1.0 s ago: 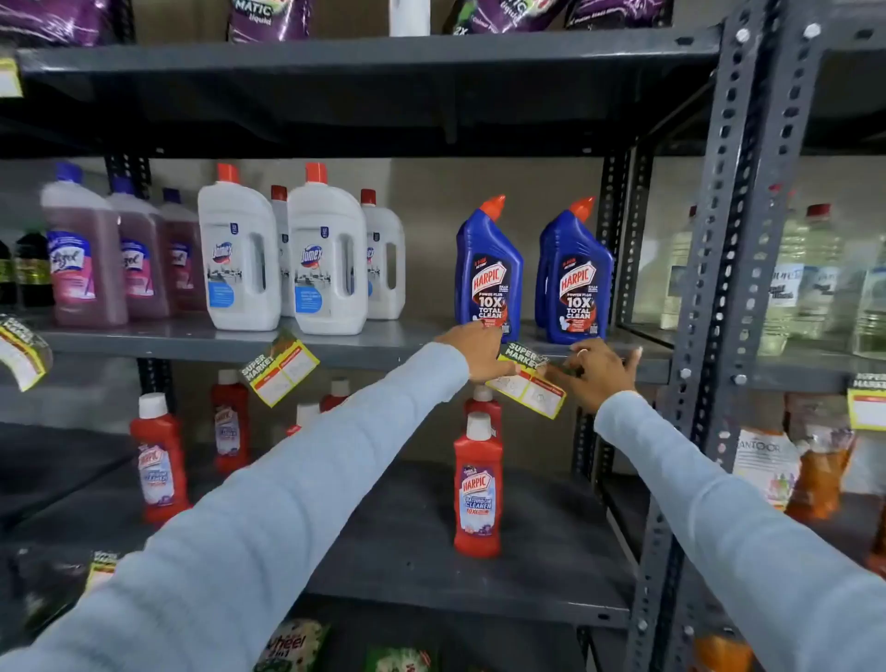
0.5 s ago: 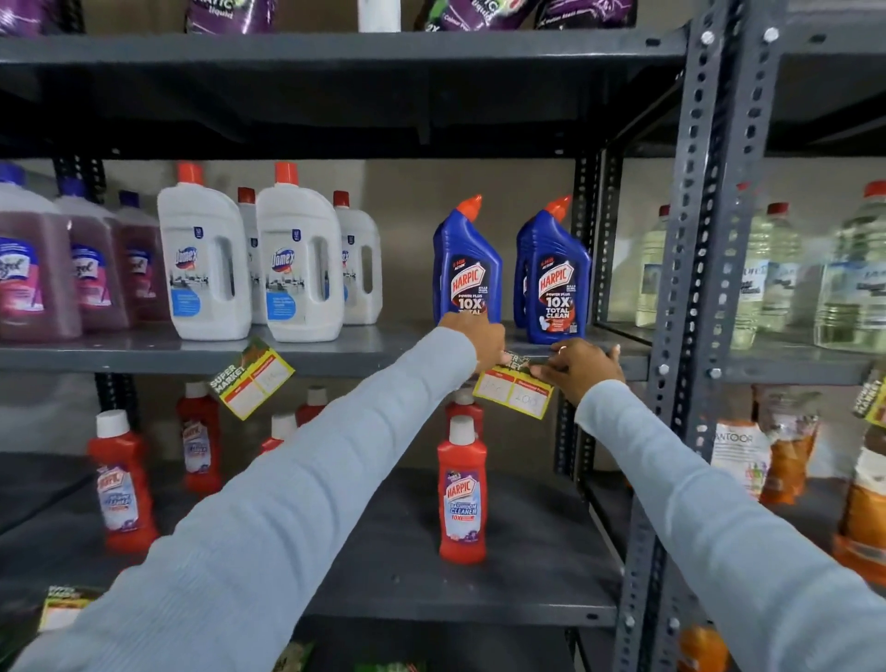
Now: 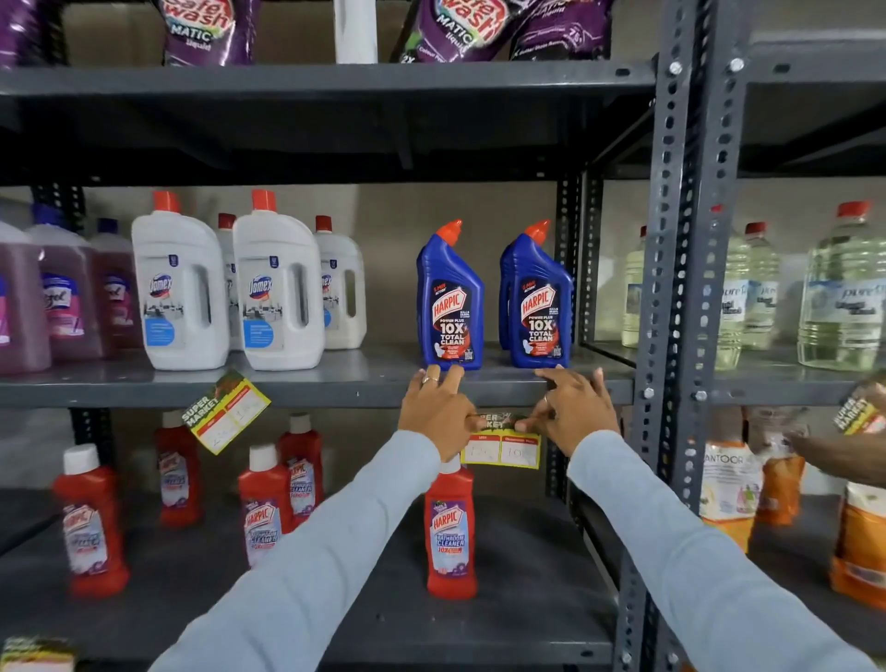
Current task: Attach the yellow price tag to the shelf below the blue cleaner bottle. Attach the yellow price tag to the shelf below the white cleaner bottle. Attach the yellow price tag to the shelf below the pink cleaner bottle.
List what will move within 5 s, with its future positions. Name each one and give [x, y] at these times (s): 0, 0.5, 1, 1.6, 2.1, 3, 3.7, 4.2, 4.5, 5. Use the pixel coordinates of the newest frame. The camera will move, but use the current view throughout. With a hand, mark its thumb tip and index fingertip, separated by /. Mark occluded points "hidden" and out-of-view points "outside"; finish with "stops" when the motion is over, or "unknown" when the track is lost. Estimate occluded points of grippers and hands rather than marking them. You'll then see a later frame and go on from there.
yellow price tag: [501, 442] [508, 413] [508, 412] [503, 414] [503, 414] [503, 414] [503, 414] hidden hidden hidden
yellow price tag: [226, 413] [226, 413] [226, 413] [226, 413] [230, 415] [215, 417] [210, 413] stops
left hand: [480, 418]/[469, 409] [485, 389]/[470, 381] [478, 387]/[448, 397] [185, 404]/[181, 404] [192, 411]/[198, 413] [184, 389]/[178, 398] [170, 396]/[124, 400] outside outside outside
right hand: [517, 422]/[525, 413] [518, 388]/[537, 390] [539, 386]/[555, 380] [281, 405]/[302, 377] [211, 375]/[230, 380] [219, 395]/[237, 397] [237, 393]/[242, 384] outside outside outside

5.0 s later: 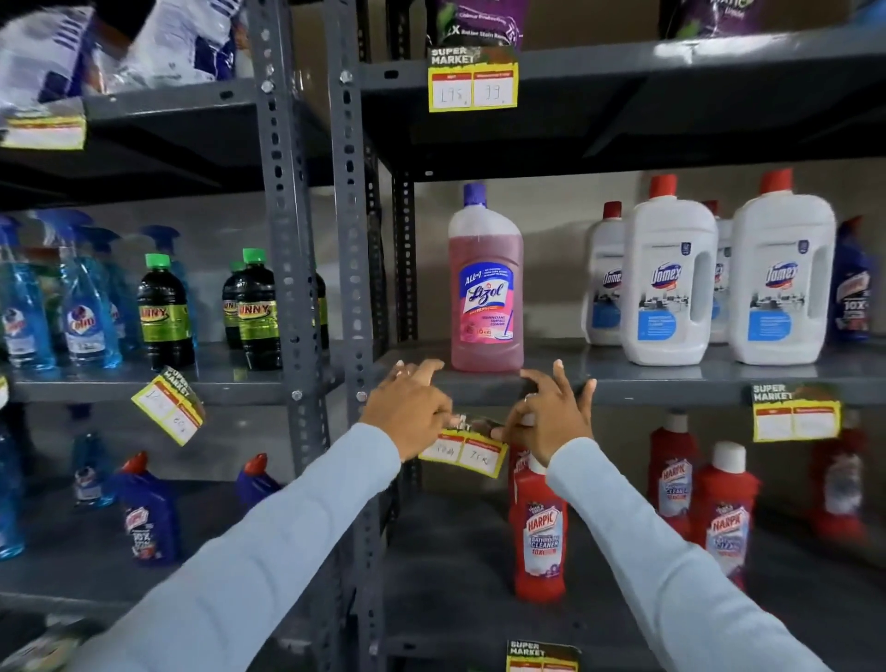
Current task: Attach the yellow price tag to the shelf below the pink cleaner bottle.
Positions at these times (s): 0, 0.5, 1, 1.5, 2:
yellow price tag: [467, 446] [467, 419] [483, 426] [488, 415] [485, 417]
left hand: [455, 413]/[447, 421] [447, 398]/[438, 404] [464, 399]/[452, 398] [470, 389]/[458, 393] [471, 389]/[436, 403]
right hand: [501, 430]/[502, 433] [516, 385]/[538, 387] [504, 395]/[517, 402] [505, 395]/[527, 387] [507, 385]/[533, 388]

